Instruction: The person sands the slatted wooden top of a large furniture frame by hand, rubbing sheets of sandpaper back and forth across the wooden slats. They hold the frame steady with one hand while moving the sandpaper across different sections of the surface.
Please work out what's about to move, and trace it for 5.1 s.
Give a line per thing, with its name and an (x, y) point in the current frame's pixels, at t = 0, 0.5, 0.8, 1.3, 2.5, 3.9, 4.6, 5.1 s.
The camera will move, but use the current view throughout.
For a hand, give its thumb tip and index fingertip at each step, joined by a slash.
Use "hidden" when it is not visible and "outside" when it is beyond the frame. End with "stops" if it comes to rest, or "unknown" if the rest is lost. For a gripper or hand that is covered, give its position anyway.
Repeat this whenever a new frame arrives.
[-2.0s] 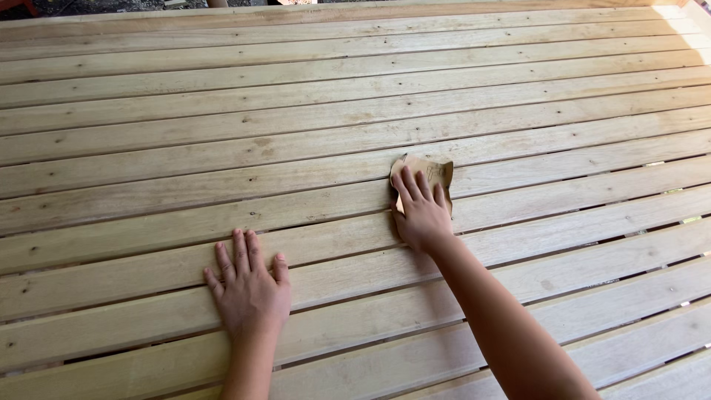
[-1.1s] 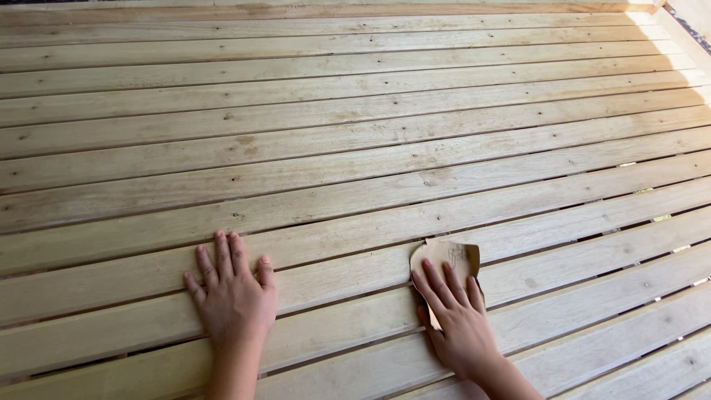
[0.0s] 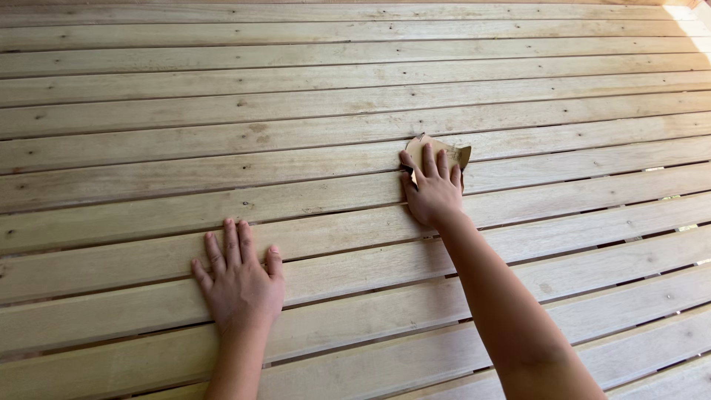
tan sheet of sandpaper: (434, 162) (444, 269) (423, 151) (433, 236) (429, 233) (416, 201) (391, 194) (395, 177)
right hand: (403, 178)/(404, 152) (420, 293)/(421, 251) (392, 166)/(402, 137) (407, 259)/(406, 224) (402, 265)/(398, 223) (394, 236)/(389, 195) (363, 229)/(362, 181) (362, 195)/(365, 164)

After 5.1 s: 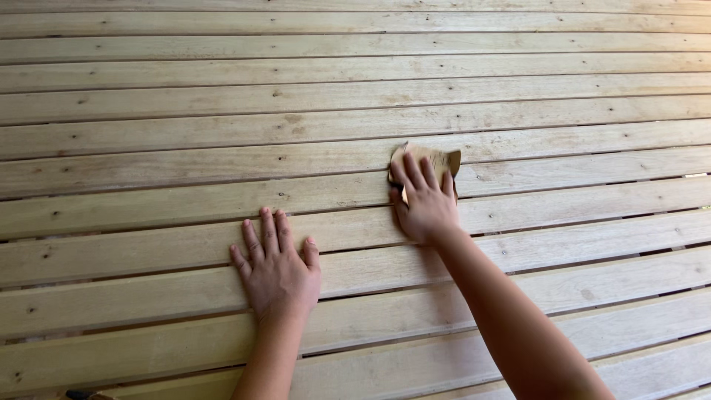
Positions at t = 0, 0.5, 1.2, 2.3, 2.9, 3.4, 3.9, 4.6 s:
tan sheet of sandpaper: (424, 173) (446, 298) (439, 297) (428, 178) (448, 288) (429, 205) (441, 177) (440, 236)
left hand: (307, 240)/(275, 211) (305, 237)/(274, 208) (304, 236)/(274, 207) (311, 237)/(277, 209) (324, 247)/(292, 213) (325, 237)/(292, 205) stops
right hand: (391, 191)/(394, 159) (419, 326)/(414, 274) (416, 341)/(407, 275) (393, 193)/(397, 161) (420, 327)/(413, 267) (401, 237)/(400, 194) (403, 191)/(405, 161) (406, 259)/(409, 217)

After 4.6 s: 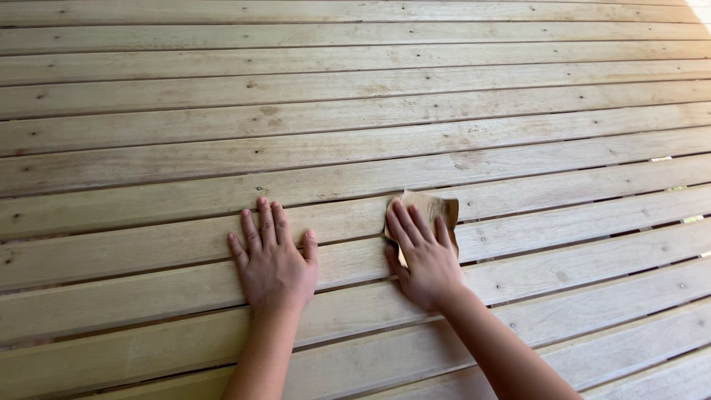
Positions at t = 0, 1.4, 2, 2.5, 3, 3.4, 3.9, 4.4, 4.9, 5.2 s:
tan sheet of sandpaper: (422, 226) (450, 274) (413, 202) (403, 171) (413, 296) (390, 146) (404, 266) (390, 201) (388, 157) (391, 212)
left hand: (307, 231)/(271, 200) (300, 232)/(265, 201) (298, 230)/(265, 200) (293, 238)/(261, 205) (295, 232)/(263, 198) stops
right hand: (389, 249)/(391, 208) (428, 312)/(415, 261) (383, 239)/(390, 189) (368, 184)/(376, 150) (386, 332)/(380, 277) (352, 164)/(360, 132) (369, 293)/(361, 251) (361, 239)/(365, 190) (355, 173)/(365, 139) (370, 255)/(366, 202)

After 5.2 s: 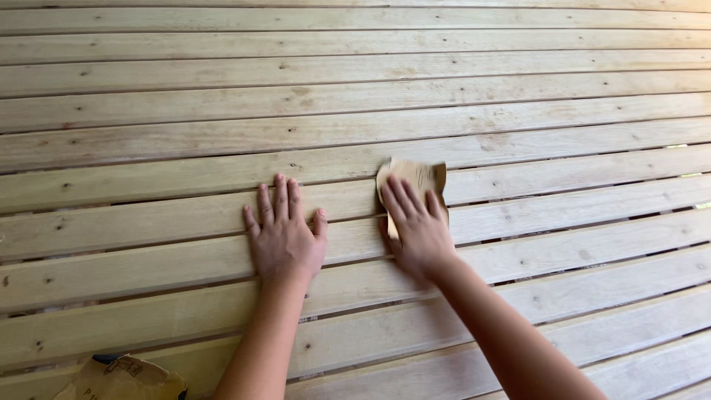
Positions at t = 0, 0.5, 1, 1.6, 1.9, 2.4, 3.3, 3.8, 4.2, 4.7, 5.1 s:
tan sheet of sandpaper: (412, 196) (409, 136) (434, 268) (422, 236) (418, 194) (419, 233) (425, 264) (401, 137) (428, 254) (403, 185) (402, 201)
right hand: (391, 237)/(387, 185) (375, 151)/(384, 120) (403, 295)/(404, 247) (396, 278)/(397, 225) (387, 213)/(393, 175) (396, 273)/(394, 220) (418, 316)/(393, 258) (373, 160)/(376, 123) (404, 287)/(398, 239) (380, 220)/(378, 175) (373, 224)/(365, 189)

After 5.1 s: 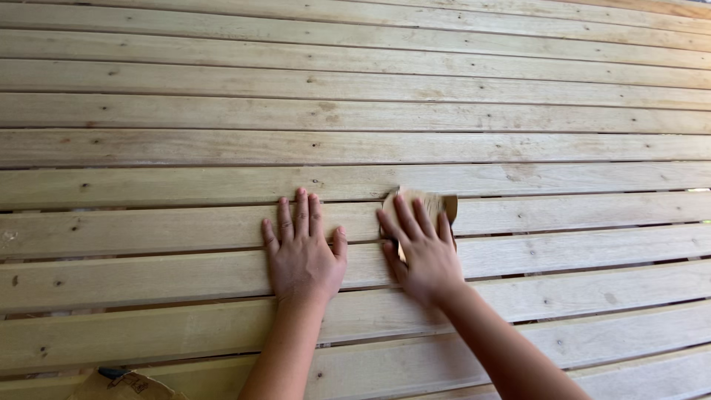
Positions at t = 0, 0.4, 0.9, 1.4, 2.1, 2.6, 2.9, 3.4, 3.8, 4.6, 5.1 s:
tan sheet of sandpaper: (419, 223) (404, 196) (401, 193) (410, 314) (400, 257) (399, 149) (405, 272) (409, 140) (416, 283) (416, 277) (406, 143)
left hand: (339, 227)/(310, 192) (336, 225)/(310, 192) (315, 236)/(289, 200) (315, 228)/(289, 193) (311, 226)/(285, 191) (317, 226)/(291, 192) stops
right hand: (387, 245)/(381, 208) (377, 237)/(379, 185) (367, 210)/(374, 173) (396, 369)/(379, 299) (374, 303)/(373, 242) (364, 164)/(371, 134) (378, 312)/(380, 254) (374, 152)/(388, 121) (386, 314)/(392, 261) (385, 305)/(390, 254) (368, 158)/(384, 125)

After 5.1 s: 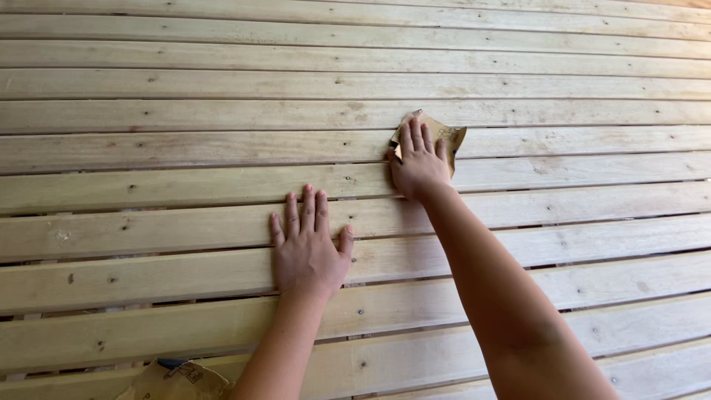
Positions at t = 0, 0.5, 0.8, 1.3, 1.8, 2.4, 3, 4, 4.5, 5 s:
tan sheet of sandpaper: (427, 141) (438, 239) (430, 143) (447, 252) (429, 196) (423, 172) (416, 181) (423, 175) (339, 179) (507, 173)
left hand: (347, 225)/(317, 188) (347, 229)/(318, 192) (348, 228)/(318, 191) (349, 228)/(319, 191) (348, 227)/(319, 190) (347, 231)/(318, 194) (348, 229)/(318, 189) (341, 228)/(313, 192) (325, 227)/(300, 188) (323, 232)/(302, 194)
right hand: (390, 157)/(404, 124) (404, 260)/(413, 218) (393, 155)/(410, 125) (411, 273)/(421, 228) (400, 236)/(397, 185) (392, 192)/(388, 170) (394, 216)/(383, 201) (425, 209)/(420, 197) (344, 219)/(337, 205) (499, 202)/(494, 188)

